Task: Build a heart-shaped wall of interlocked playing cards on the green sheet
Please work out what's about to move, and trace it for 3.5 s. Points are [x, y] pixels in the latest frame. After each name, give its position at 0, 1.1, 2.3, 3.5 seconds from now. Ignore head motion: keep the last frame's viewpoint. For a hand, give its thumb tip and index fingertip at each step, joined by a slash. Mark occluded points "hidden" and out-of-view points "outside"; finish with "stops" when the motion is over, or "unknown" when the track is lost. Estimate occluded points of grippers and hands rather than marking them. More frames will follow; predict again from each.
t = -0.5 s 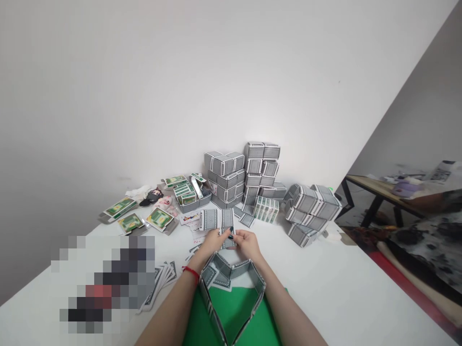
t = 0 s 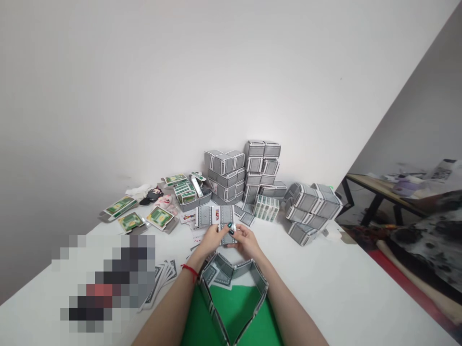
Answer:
interlocked folded playing card piece: [227, 225] [211, 222] [216, 226] [219, 230]
joker card with folded gray card attached: [206, 216] [191, 214] [199, 212] [204, 213]
left hand: [231, 226]/[231, 228] [212, 222]/[214, 220] [217, 221]/[218, 221] [221, 223]/[223, 224]
right hand: [232, 234]/[232, 230] [226, 244]/[224, 229] [244, 226]/[245, 227] [247, 223]/[247, 225]

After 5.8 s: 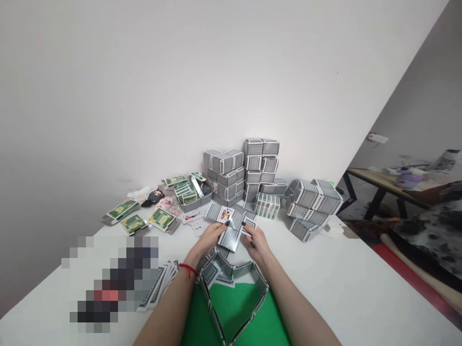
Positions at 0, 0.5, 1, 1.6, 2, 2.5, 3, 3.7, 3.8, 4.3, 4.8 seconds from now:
interlocked folded playing card piece: [233, 231] [237, 231] [243, 228] [237, 238] [241, 233] [242, 231] [243, 233] stops
joker card with folded gray card attached: [218, 213] [223, 215] [225, 215] [221, 228] [218, 217] [218, 220] [221, 226] [217, 227] stops
gray-backed playing card: [246, 226] [251, 225] [256, 227] [248, 227] [253, 225] [255, 225] [254, 224] stops
left hand: [230, 225]/[229, 233] [211, 216]/[212, 216] [219, 223]/[221, 217] [222, 221]/[212, 216] [210, 214]/[205, 208] [214, 216]/[208, 209] [220, 221]/[216, 215] [216, 222]/[215, 214] stops
right hand: [244, 224]/[246, 230] [249, 225]/[252, 229] [252, 226]/[256, 230] [245, 229]/[248, 231] [251, 225]/[255, 227] [252, 223]/[255, 225] [251, 224]/[254, 228] [248, 223]/[252, 227] [248, 223]/[252, 228] [249, 221]/[255, 229] [249, 221]/[256, 229]

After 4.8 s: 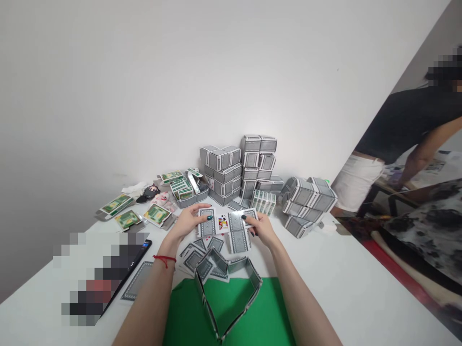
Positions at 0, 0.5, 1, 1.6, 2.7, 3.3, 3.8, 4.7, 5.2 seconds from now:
interlocked folded playing card piece: [239, 232] [230, 234] [227, 235] [227, 236] [228, 238] [229, 239] [230, 240] [230, 241] [226, 239]
gray-backed playing card: [248, 218] [242, 220] [239, 222] [238, 223] [238, 226] stops
left hand: [211, 218]/[210, 209] [210, 211]/[207, 201] [214, 214]/[216, 209] [220, 222]/[218, 215] [221, 223]/[218, 218] [222, 224]/[219, 220] [221, 226]/[220, 222] [221, 228]/[219, 218] [221, 225]/[216, 212]
right hand: [244, 218]/[251, 226] [238, 220]/[242, 225] [234, 222]/[236, 226] [237, 218]/[238, 226] [237, 221]/[241, 228] [238, 222]/[243, 230] stops

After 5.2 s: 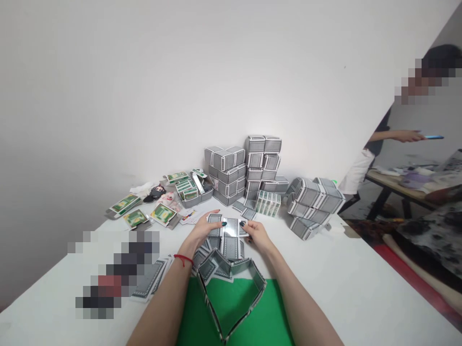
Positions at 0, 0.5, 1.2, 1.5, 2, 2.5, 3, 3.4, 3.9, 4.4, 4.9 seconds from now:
interlocked folded playing card piece: [231, 238] [232, 238] [232, 234] [231, 229] [234, 233] [238, 233] [240, 233] [243, 209] [223, 202] [224, 205] [223, 207]
joker card with folded gray card attached: [215, 226] [216, 226] [214, 222] [213, 218] [216, 220] [219, 218] [222, 219] [227, 217] [212, 220] stops
gray-backed playing card: [241, 228] [242, 228] [239, 221] [236, 217] hidden hidden hidden hidden hidden hidden hidden
gray-backed red-suit playing card: hidden hidden hidden hidden hidden hidden hidden hidden [228, 232] [232, 228] [249, 217]
left hand: [225, 224]/[221, 212] [227, 225]/[222, 215] [224, 222]/[218, 211] [223, 218]/[214, 207] [228, 221]/[219, 210] [231, 222]/[221, 208] [229, 217]/[218, 201] [228, 218]/[224, 209] [217, 214]/[215, 204] [215, 215]/[213, 205] [216, 216]/[211, 206]
right hand: [242, 224]/[246, 232] [242, 225]/[247, 234] [247, 218]/[246, 224] [240, 221]/[235, 217] [238, 223]/[238, 218] [242, 223]/[243, 220] [247, 221]/[248, 218] [244, 219]/[247, 214] [224, 241]/[228, 224] [232, 233]/[236, 229] [254, 217]/[252, 219]

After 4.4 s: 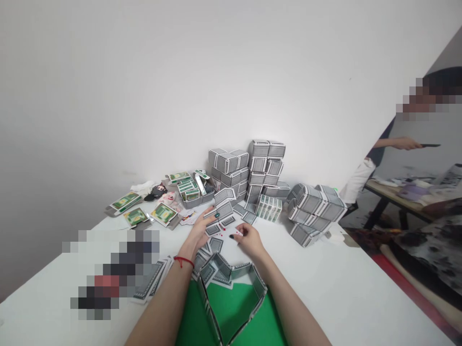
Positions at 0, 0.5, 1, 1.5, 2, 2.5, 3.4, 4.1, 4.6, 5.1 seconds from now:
interlocked folded playing card piece: [225, 208] [224, 209] [230, 217] [230, 217] [230, 217] [232, 221] [234, 220] stops
gray-backed red-suit playing card: [232, 232] [250, 221] [251, 219] [248, 221] [245, 226] [244, 227] [240, 229] stops
left hand: [217, 218]/[214, 207] [217, 218]/[212, 208] [221, 223]/[215, 211] [221, 223]/[215, 211] [220, 225]/[215, 211] [223, 226]/[219, 213] stops
right hand: [232, 236]/[236, 232] [255, 222]/[253, 223] [256, 224]/[261, 226] [254, 225]/[261, 228] [252, 228]/[259, 230] unknown

